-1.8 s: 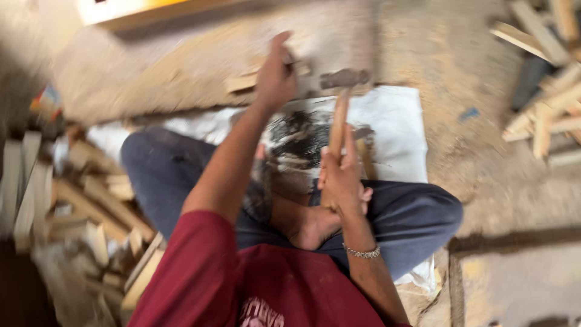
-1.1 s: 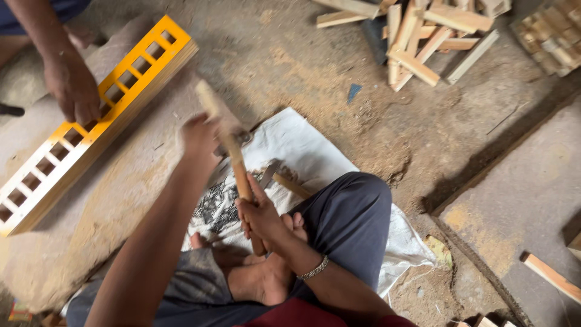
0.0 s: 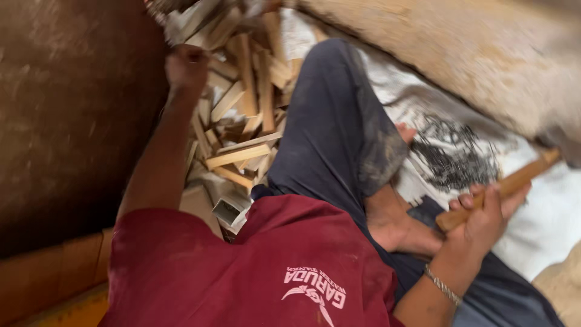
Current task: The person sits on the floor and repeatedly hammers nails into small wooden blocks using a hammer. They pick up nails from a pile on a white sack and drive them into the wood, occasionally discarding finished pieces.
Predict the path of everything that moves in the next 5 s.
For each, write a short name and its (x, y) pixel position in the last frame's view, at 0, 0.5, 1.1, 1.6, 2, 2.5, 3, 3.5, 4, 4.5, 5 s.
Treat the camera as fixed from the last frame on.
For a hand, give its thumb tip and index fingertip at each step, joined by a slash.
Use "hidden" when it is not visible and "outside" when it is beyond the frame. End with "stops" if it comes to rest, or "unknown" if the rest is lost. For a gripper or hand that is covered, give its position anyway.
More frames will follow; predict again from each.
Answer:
hammer with wooden handle: (508, 184) (510, 179) (497, 184) (500, 184) (496, 179) (509, 150) (495, 179) (499, 177) stops
short pale wooden block: hidden (229, 44) (482, 86) (491, 72) stops
left hand: (207, 52)/(201, 50) (235, 46)/(233, 44) (474, 79)/(491, 76) (477, 96)/(484, 90) (428, 172)/(430, 165) (438, 165)/(441, 163) (448, 149)/(456, 140) (513, 83)/(524, 80) (512, 80)/(517, 79) (551, 112)/(545, 111) (420, 156)/(420, 151)
right hand: (495, 187)/(528, 185) (490, 185)/(523, 181) (477, 188)/(511, 185) (481, 187)/(511, 185) (466, 184)/(509, 182) (474, 161)/(529, 154) (476, 182)/(507, 178) stops

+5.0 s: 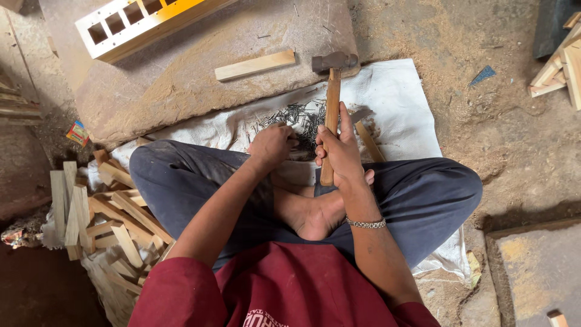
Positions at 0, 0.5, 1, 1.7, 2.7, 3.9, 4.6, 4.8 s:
hammer with wooden handle: (331, 111) (332, 111) (331, 111) (331, 109) (315, 62) (314, 76) (337, 114) (337, 114)
short pale wooden block: (255, 65) (255, 65) (255, 65) (255, 65) (255, 65) (255, 65) (245, 53) (243, 81)
small dark nail: hidden (290, 126) (283, 54) (286, 54) (290, 53) (281, 51) hidden hidden
left hand: (294, 141)/(292, 138) (290, 126)/(292, 122) (286, 49)/(288, 47) (284, 51)/(290, 50) (293, 57)/(275, 18) (279, 56)/(267, 16) (247, 51)/(227, 20) (230, 67)/(205, 62)
right hand: (319, 129)/(341, 103) (319, 129)/(342, 104) (319, 129)/(340, 104) (319, 128)/(340, 104) (310, 110)/(325, 74) (311, 113)/(321, 79) (326, 130)/(347, 105) (325, 130)/(347, 105)

